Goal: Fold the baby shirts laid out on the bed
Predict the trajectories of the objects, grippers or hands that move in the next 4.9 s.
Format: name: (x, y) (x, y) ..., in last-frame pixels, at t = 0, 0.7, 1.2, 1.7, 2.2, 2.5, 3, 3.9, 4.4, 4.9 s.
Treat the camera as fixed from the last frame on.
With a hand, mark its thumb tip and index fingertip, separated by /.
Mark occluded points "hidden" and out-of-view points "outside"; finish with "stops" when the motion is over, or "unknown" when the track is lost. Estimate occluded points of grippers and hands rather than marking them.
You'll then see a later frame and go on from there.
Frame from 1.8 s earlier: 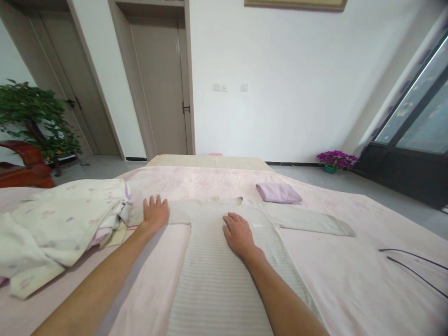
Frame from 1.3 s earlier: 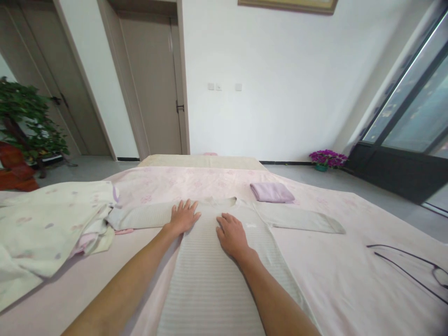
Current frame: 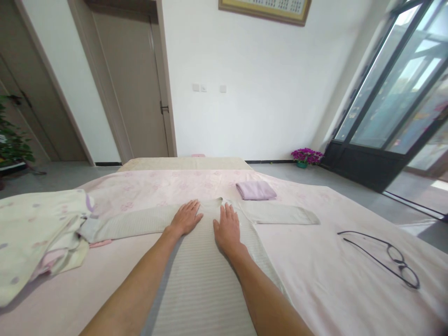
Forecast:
left hand: (201, 214)/(200, 204) (201, 213)/(197, 202) (199, 211)/(194, 201) (199, 220)/(195, 209) (190, 262)/(188, 238) (180, 280)/(181, 252) (195, 329)/(205, 280) (108, 237)/(96, 228) (126, 236)/(128, 218) (108, 235)/(99, 226)
right hand: (217, 220)/(222, 207) (221, 206)/(226, 197) (219, 218)/(227, 207) (221, 224)/(227, 211) stops

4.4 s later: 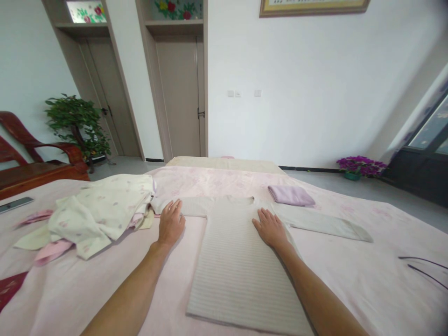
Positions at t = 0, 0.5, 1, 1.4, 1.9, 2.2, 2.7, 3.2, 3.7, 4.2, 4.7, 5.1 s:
light grey striped long-sleeve baby shirt: (240, 243) (240, 241) (239, 241) (239, 241) (239, 241) (239, 241) (239, 241) (239, 241) (242, 233) (244, 239) (246, 240) (239, 241)
left hand: (179, 214)/(180, 201) (166, 212)/(160, 204) (182, 219)/(188, 213) (183, 212)/(185, 209) (192, 216)/(193, 213) (197, 218)/(199, 216) (195, 217)/(197, 220) (194, 216)/(196, 218) (198, 220)/(200, 217) (202, 224)/(204, 220) (208, 232)/(215, 224) (200, 231)/(205, 230)

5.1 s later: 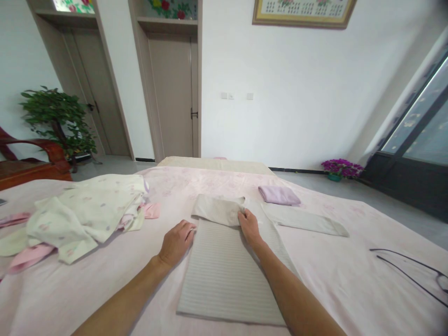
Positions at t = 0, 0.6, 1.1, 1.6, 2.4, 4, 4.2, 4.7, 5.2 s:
light grey striped long-sleeve baby shirt: (230, 240) (230, 240) (238, 242) (243, 241) (241, 241) (246, 243) (242, 227) (242, 233) (248, 231)
left hand: (192, 231)/(196, 229) (194, 263)/(192, 261) (206, 263)/(212, 253) (219, 229)/(221, 228) (200, 229)/(207, 221) unknown
right hand: (238, 213)/(240, 217) (246, 211)/(243, 213) (260, 201)/(258, 199) (265, 195)/(263, 193) (263, 191)/(259, 186) (230, 224)/(226, 228) (219, 248)/(216, 252) (215, 270)/(206, 265) (218, 248)/(216, 250)

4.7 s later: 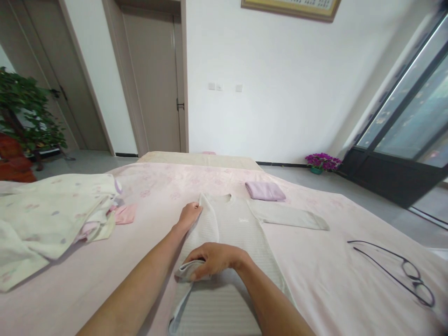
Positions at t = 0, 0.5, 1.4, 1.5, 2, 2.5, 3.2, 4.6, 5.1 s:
light grey striped long-sleeve baby shirt: (225, 235) (231, 235) (228, 234) (227, 234) (226, 245) stops
left hand: (202, 208)/(202, 210) (172, 257)/(178, 262) (185, 308)/(193, 299) (186, 309)/(193, 301) (190, 323)/(187, 335) (185, 213)/(189, 214) (203, 196)/(203, 201) (204, 197)/(199, 197) (203, 197)/(199, 201)
right hand: (192, 283)/(184, 276) (195, 257)/(194, 258) (197, 264)/(196, 267) (201, 269)/(200, 274) (194, 294)/(190, 291) (191, 311)/(195, 303) (184, 309)/(195, 300) (183, 318)/(187, 303) (183, 301)/(191, 304)

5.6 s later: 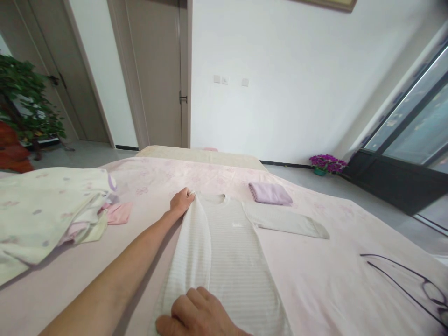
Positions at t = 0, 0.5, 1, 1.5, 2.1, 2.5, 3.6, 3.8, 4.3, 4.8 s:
light grey striped long-sleeve baby shirt: (219, 250) (212, 253) (214, 249) (214, 253) (214, 260) (214, 259) (218, 252) (218, 252) (218, 254) (217, 257)
left hand: (192, 195)/(189, 198) (178, 202)/(178, 195) (192, 231)/(192, 214) (171, 243)/(177, 228) (162, 252)/(169, 241) (161, 250)/(166, 246) (179, 267)/(176, 263) (175, 267)/(178, 261) (179, 264)/(187, 254) (175, 248)/(175, 254)
right hand: (160, 331)/(173, 329) outside/(161, 331) (193, 295)/(186, 292) (206, 304)/(194, 290) outside outside/(173, 312) (203, 288)/(193, 295) (203, 290)/(190, 294) (201, 299)/(186, 298) (199, 322)/(181, 312)

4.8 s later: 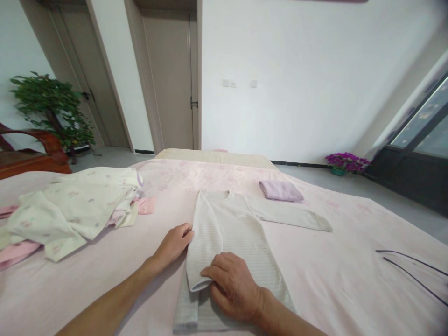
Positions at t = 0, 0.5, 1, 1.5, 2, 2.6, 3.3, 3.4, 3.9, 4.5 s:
left hand: (195, 232)/(195, 238) (192, 234)/(193, 233) (191, 234)/(193, 225) (191, 234)/(195, 220) (192, 234)/(197, 223) (192, 232)/(196, 223) (193, 229)/(196, 218) stops
right hand: (217, 288)/(203, 279) (218, 293)/(205, 286) (218, 296)/(204, 288) (218, 295)/(204, 287) (218, 294)/(204, 287) (218, 297)/(206, 290) (209, 296)/(205, 291) (209, 297)/(204, 290) (204, 294)/(205, 290) (208, 293)/(204, 288)

